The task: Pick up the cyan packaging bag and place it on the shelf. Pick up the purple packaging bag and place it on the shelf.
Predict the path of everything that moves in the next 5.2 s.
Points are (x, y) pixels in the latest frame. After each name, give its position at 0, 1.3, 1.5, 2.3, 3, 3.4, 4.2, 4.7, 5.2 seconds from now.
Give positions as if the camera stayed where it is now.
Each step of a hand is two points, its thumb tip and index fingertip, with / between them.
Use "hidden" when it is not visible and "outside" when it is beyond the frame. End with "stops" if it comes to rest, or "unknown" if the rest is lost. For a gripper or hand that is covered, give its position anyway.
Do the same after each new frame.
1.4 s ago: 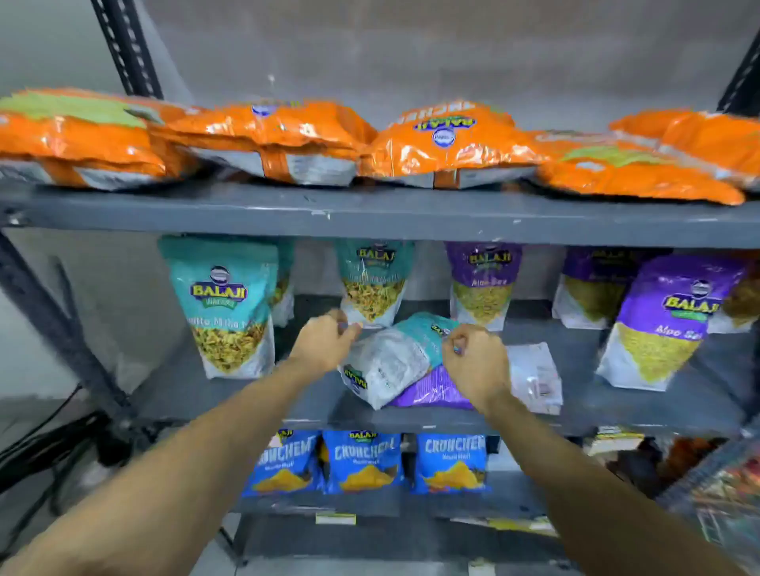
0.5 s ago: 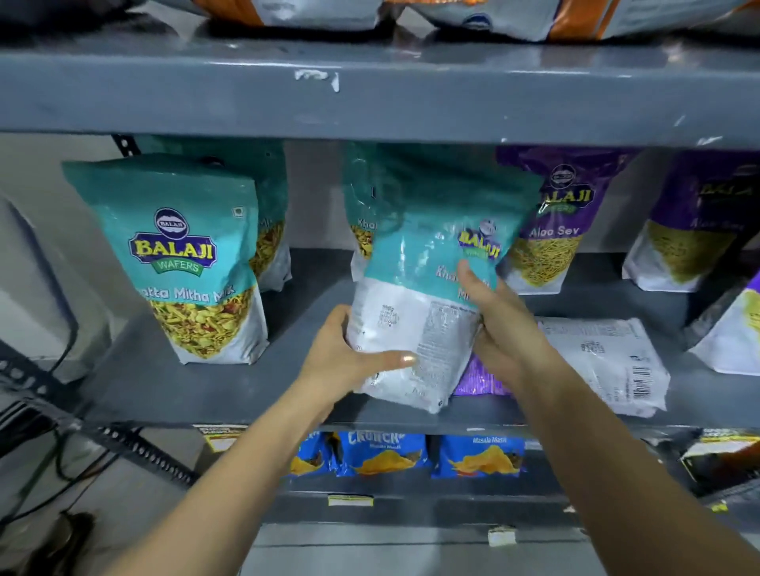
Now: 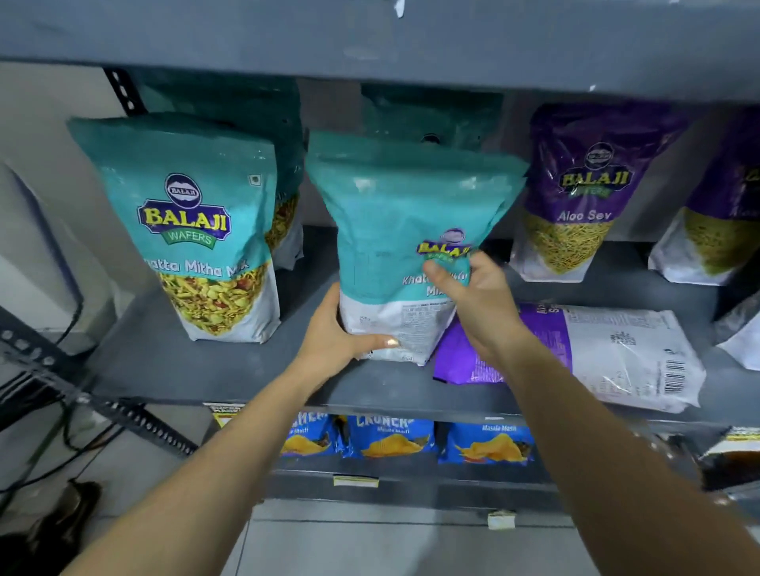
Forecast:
purple Balaji Aloo Sev bag: (572, 354) (572, 354) (572, 354) (556, 349) (599, 270) (602, 254) (591, 269) (599, 255) (650, 251)
left hand: (398, 340)/(365, 280) (372, 347)/(372, 286) (379, 270)/(378, 243) (537, 370)/(538, 415) (612, 328)/(606, 304) (588, 301)/(586, 266) (623, 390)/(574, 311) (598, 296)/(565, 259) (616, 231)/(561, 210)
right hand: (424, 268)/(430, 254) (418, 321)/(427, 277) (424, 296)/(419, 263) (609, 317)/(598, 309) (712, 333)/(687, 306) (616, 332)/(629, 308) (602, 341)/(596, 297) (634, 316)/(613, 291) outside/(709, 203)

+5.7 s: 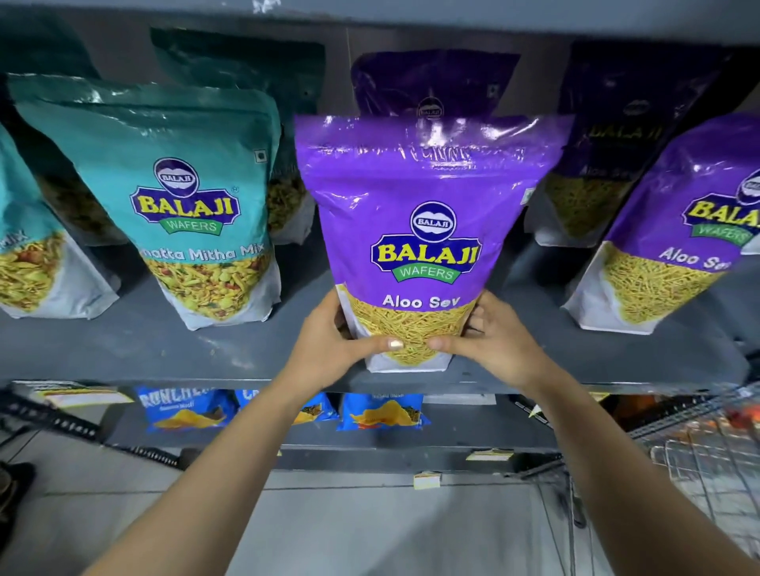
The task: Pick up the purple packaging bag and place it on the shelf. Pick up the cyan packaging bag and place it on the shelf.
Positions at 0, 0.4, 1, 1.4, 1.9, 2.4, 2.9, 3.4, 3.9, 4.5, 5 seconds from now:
cyan Balaji snack bag: (178, 202) (178, 202) (178, 202) (178, 202) (178, 202) (178, 202) (178, 202) (187, 206) (179, 239) (192, 237) (199, 237)
purple Balaji Aloo Sev bag: (422, 243) (417, 238) (417, 238) (417, 238) (417, 238) (424, 239) (461, 249) stops
purple Balaji Aloo Sev bag: (683, 226) (683, 226) (686, 222) (729, 264) (717, 277) (717, 277) (717, 277) (717, 277) (717, 277) (717, 277) hidden
left hand: (394, 346)/(377, 295) (400, 365)/(359, 374) (617, 305)/(584, 289) (645, 350)/(609, 322) (533, 378)/(525, 375) (394, 355)/(379, 301) (363, 352)/(327, 308) (194, 302)/(182, 262) (176, 335)/(164, 303) (174, 335)/(175, 296) outside
right hand: (429, 346)/(439, 297) (520, 340)/(536, 303) (630, 318)/(661, 273) (673, 357)/(689, 309) (657, 368)/(735, 348) (427, 358)/(452, 310) (471, 342)/(509, 332) (212, 315)/(277, 253) (221, 348)/(267, 300) (220, 350)/(272, 297) (30, 358)/(79, 302)

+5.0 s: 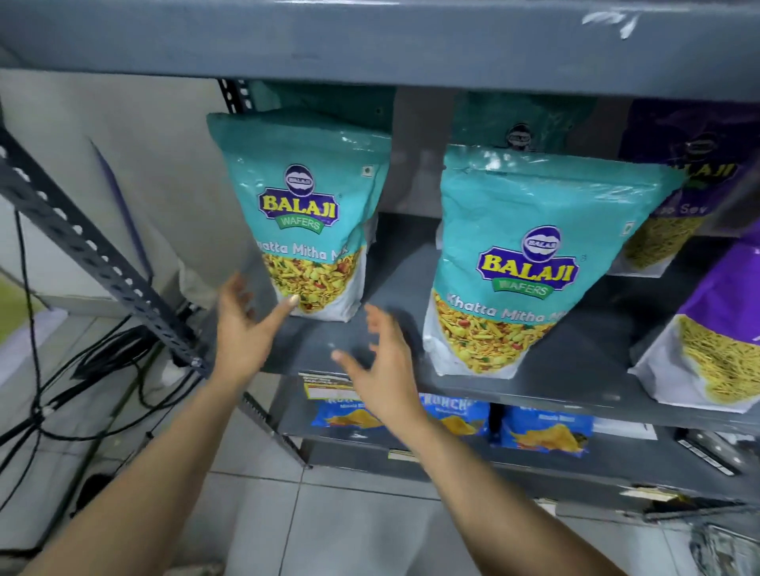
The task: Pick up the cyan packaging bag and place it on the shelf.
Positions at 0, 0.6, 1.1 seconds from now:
cyan Balaji snack bag: (304, 216) (285, 242) (276, 251)
left hand: (293, 299)/(249, 275) (285, 325)/(267, 289) (277, 331)/(262, 294)
right hand: (334, 355)/(362, 309) (302, 346)/(335, 314) (294, 353)/(330, 318)

